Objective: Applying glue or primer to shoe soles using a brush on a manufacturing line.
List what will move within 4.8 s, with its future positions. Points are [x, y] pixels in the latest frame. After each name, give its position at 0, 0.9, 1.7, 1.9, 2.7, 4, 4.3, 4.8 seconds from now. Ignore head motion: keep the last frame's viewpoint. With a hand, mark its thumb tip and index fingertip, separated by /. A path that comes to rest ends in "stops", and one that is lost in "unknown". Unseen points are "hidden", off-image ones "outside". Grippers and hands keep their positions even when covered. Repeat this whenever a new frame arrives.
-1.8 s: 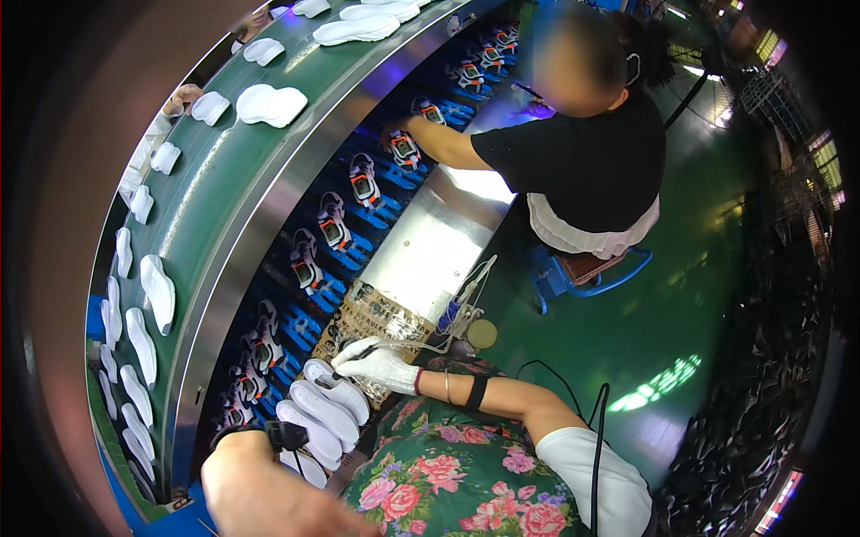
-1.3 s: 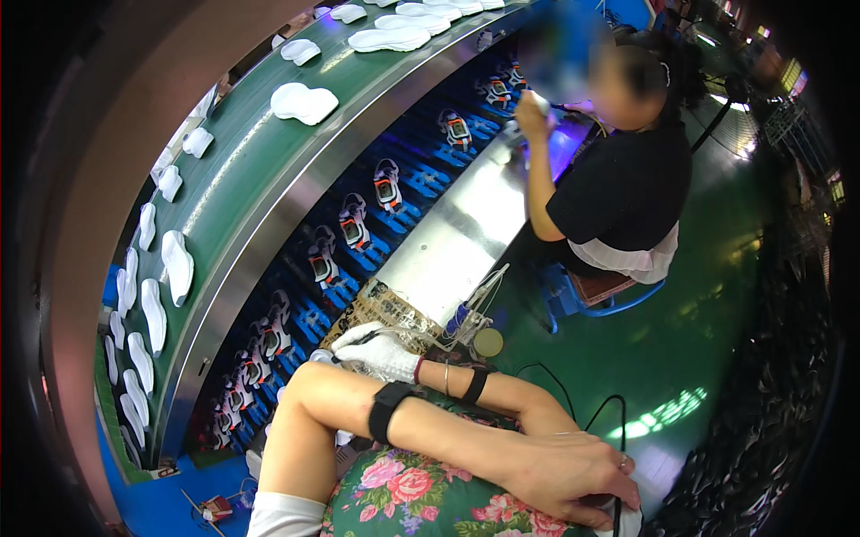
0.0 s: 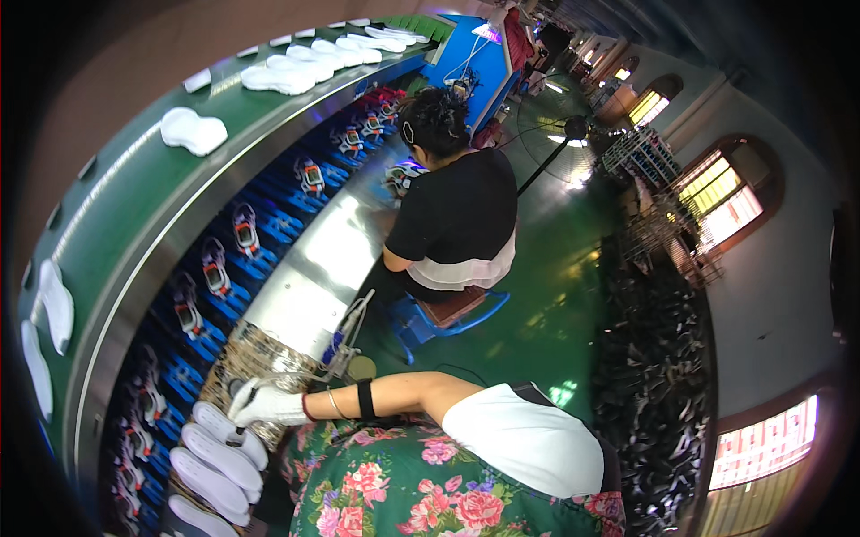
black-handled glue brush: [247, 403] [255, 409] [250, 414] [250, 416] [249, 412] [265, 393] [271, 392] [259, 360]
left hand: outside outside/[229, 522] [250, 532]/[235, 506] [240, 530]/[226, 505] [244, 511]/[240, 492] [201, 487]/[206, 475] outside/[192, 529] [206, 175]/[187, 141]
right hand: [238, 422]/[235, 421] [249, 432]/[247, 433] [246, 436]/[244, 435] [247, 438]/[244, 437] [246, 432]/[241, 431] [254, 417]/[251, 415] [260, 409]/[255, 407] [245, 375]/[239, 373]

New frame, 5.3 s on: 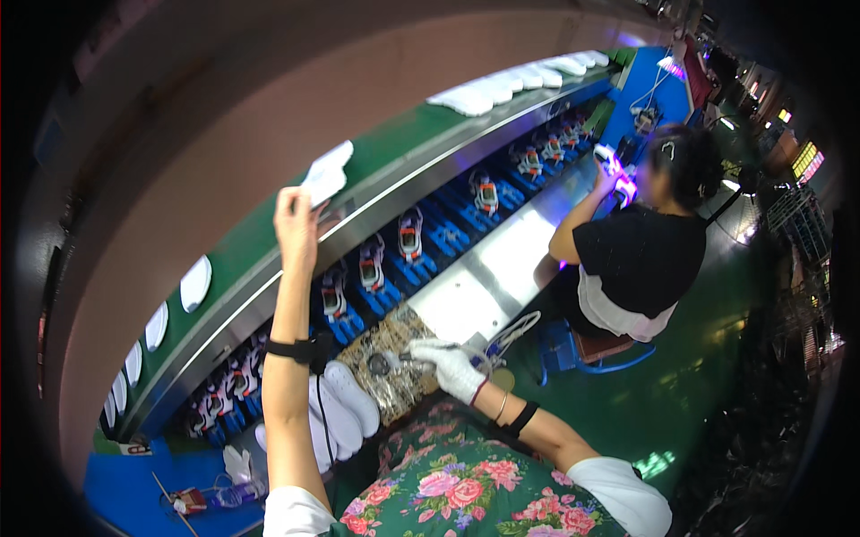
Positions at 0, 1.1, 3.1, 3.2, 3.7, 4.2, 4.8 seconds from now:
black-handled glue brush: [427, 354] [417, 323] [433, 260] [426, 268] [432, 265] [432, 259] [441, 255]
white shoe sole: [327, 175] [391, 355] [319, 205] stops
left hand: [303, 192]/[305, 194] [342, 352]/[407, 340] [400, 293]/[395, 278] [412, 292]/[404, 278] [412, 276]/[407, 270] [411, 273]/[409, 270] [391, 269]/[389, 263]
right hand: [416, 351]/[412, 346] [422, 334]/[411, 321] [457, 261]/[444, 248] [451, 268]/[439, 254] [447, 270]/[439, 254] [456, 259]/[444, 246] [466, 250]/[455, 238]

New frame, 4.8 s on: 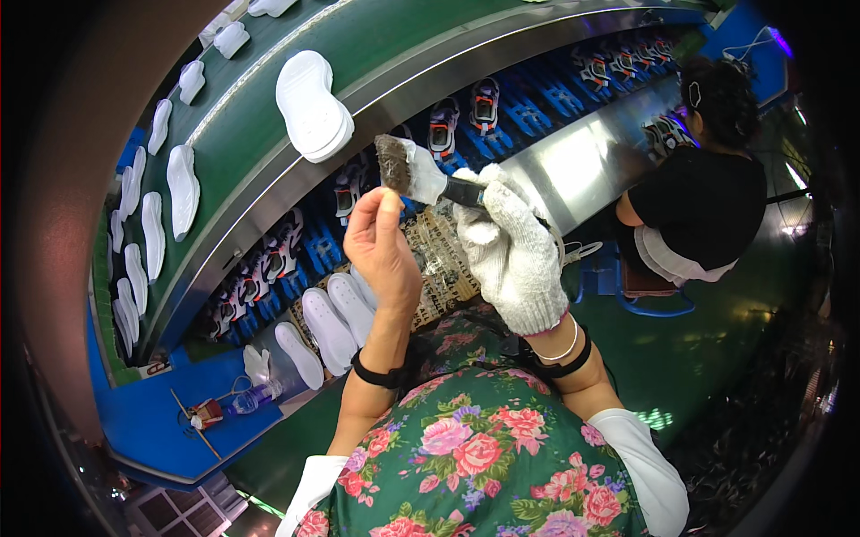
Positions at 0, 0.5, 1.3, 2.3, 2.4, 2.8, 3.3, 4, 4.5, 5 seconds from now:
black-handled glue brush: [460, 191] [474, 189] [462, 203] [459, 215] [468, 217] [473, 206] [465, 225] [467, 211] [453, 263] [467, 266]
white shoe sole: [313, 106] [313, 106] [313, 106] [313, 106] [308, 105] [306, 164] [426, 242] [446, 261] [443, 264] [427, 251]
left hand: [392, 198]/[390, 189] [236, 158]/[238, 152] [163, 173]/[165, 169] [305, 150]/[286, 124] [329, 156]/[303, 135] [307, 198]/[283, 199] [412, 259]/[437, 223] [387, 253]/[445, 218] [392, 259]/[445, 228] [365, 249]/[432, 214]
right hand: [497, 190]/[483, 168] [505, 195]/[498, 174] [488, 206]/[480, 189] [485, 220]/[480, 201] [492, 220]/[486, 201] [504, 207]/[495, 190] [484, 243]/[476, 215] [487, 264]/[473, 241] [472, 309]/[453, 290] [479, 301]/[468, 284]

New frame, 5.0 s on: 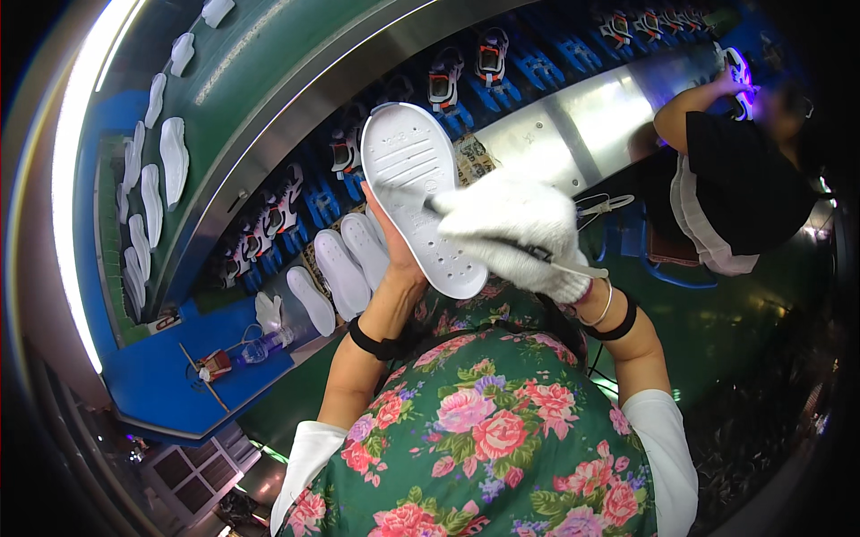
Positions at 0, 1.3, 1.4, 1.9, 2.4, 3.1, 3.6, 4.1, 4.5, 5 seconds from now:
black-handled glue brush: [450, 212] [475, 262] [478, 237] [470, 260] [515, 183] [525, 191] [517, 163] [521, 168] [530, 156] [513, 204]
white shoe sole: [421, 199] [411, 156] [419, 157] [458, 170] [442, 175] [478, 163] [491, 170] [468, 140] [461, 122] [454, 113]
left hand: [356, 196]/[425, 160] [339, 139]/[437, 127] [345, 133]/[444, 125] [403, 118]/[488, 150] [413, 148]/[466, 148] [420, 177]/[486, 152] [453, 182]/[505, 168] [424, 152]/[496, 127] [411, 133]/[490, 105] [398, 123]/[483, 95]
right hand: [464, 252]/[448, 232] [485, 278]/[474, 265] [487, 271]/[477, 258] [489, 287]/[474, 284] [522, 196]/[518, 181] [534, 213]/[532, 193] [533, 207]/[517, 179] [533, 199]/[527, 178] [536, 200]/[532, 177] [523, 228]/[516, 217]

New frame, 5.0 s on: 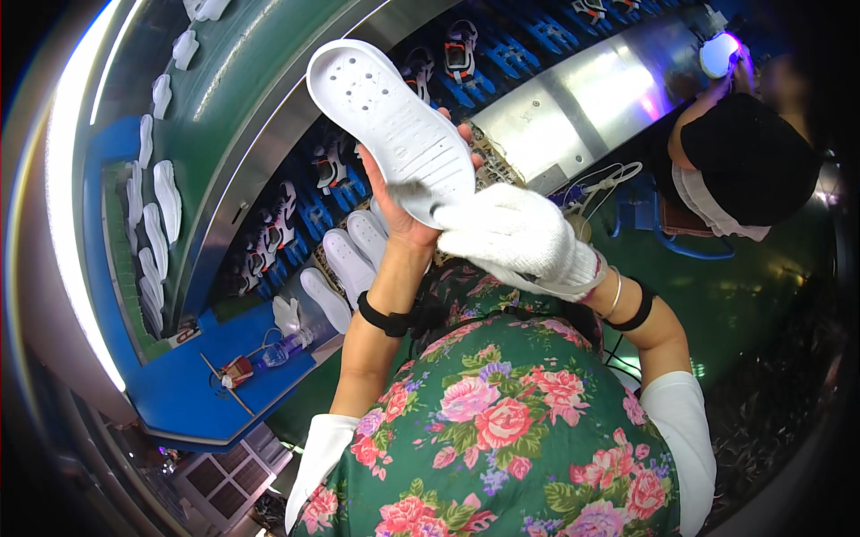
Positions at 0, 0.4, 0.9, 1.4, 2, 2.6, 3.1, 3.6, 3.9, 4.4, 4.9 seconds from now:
black-handled glue brush: [454, 222] [463, 233] [487, 204] [482, 223] [482, 211] [458, 193] [479, 186] [527, 176] [549, 181] [530, 140] [523, 129]
white shoe sole: [396, 132] [399, 121] [437, 121] [458, 123] [442, 103] [417, 158] [191, 132] stops
white shoe sole: hidden hidden hidden hidden hidden outside outside outside outside [387, 159] [479, 163]
left hand: [349, 148]/[428, 105] [346, 136]/[430, 98] [370, 134]/[462, 100] [391, 126]/[476, 106] [380, 111]/[465, 88] [368, 172]/[429, 140] [194, 179]/[221, 118] outside outside [376, 166]/[393, 153] [399, 158]/[487, 126]
right hand: [469, 242]/[455, 236] [477, 249]/[466, 240] [505, 238]/[500, 228] [511, 260]/[493, 251] [501, 235]/[499, 222] [477, 199]/[460, 185] [489, 189]/[484, 176] [538, 181]/[535, 166] [553, 185]/[549, 172] [539, 153]/[531, 131] [534, 150]/[529, 130]

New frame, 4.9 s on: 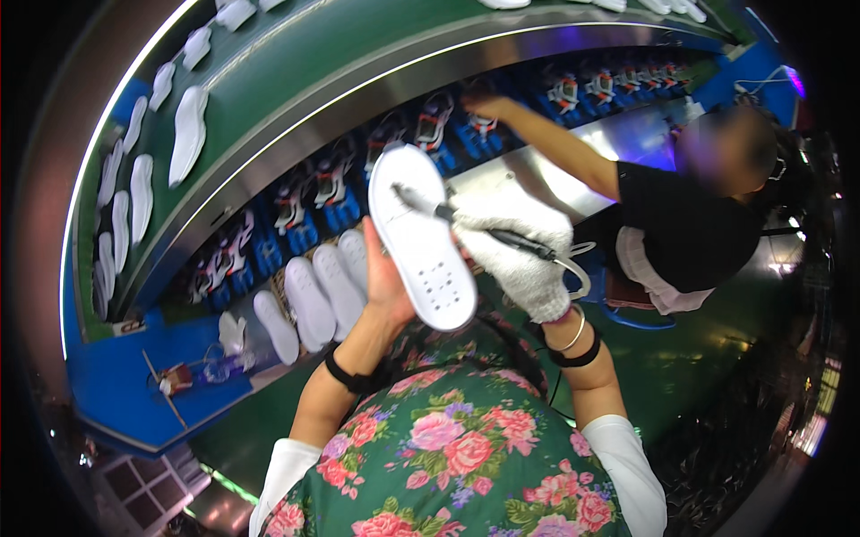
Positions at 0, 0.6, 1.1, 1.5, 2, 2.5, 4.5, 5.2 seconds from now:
black-handled glue brush: [460, 219] [437, 230] [416, 263] [422, 283] [442, 263] [438, 298] [447, 237] [446, 263]
white shoe sole: [422, 239] [410, 259] [398, 244] [392, 234] [388, 216] [400, 208] [435, 240] [403, 206]
left hand: [356, 222]/[434, 207] [354, 243]/[426, 220] [350, 239]/[406, 214] [346, 221]/[418, 211] [331, 207]/[411, 200] [344, 182]/[427, 191] [401, 244]/[450, 228] [356, 211]/[425, 180]
right hand: [465, 237]/[463, 221] [438, 260]/[433, 242] [425, 288]/[413, 273] [434, 296]/[425, 286] [443, 295]/[434, 282] [444, 316]/[434, 305] [465, 263]/[449, 242] [458, 277]/[447, 264]

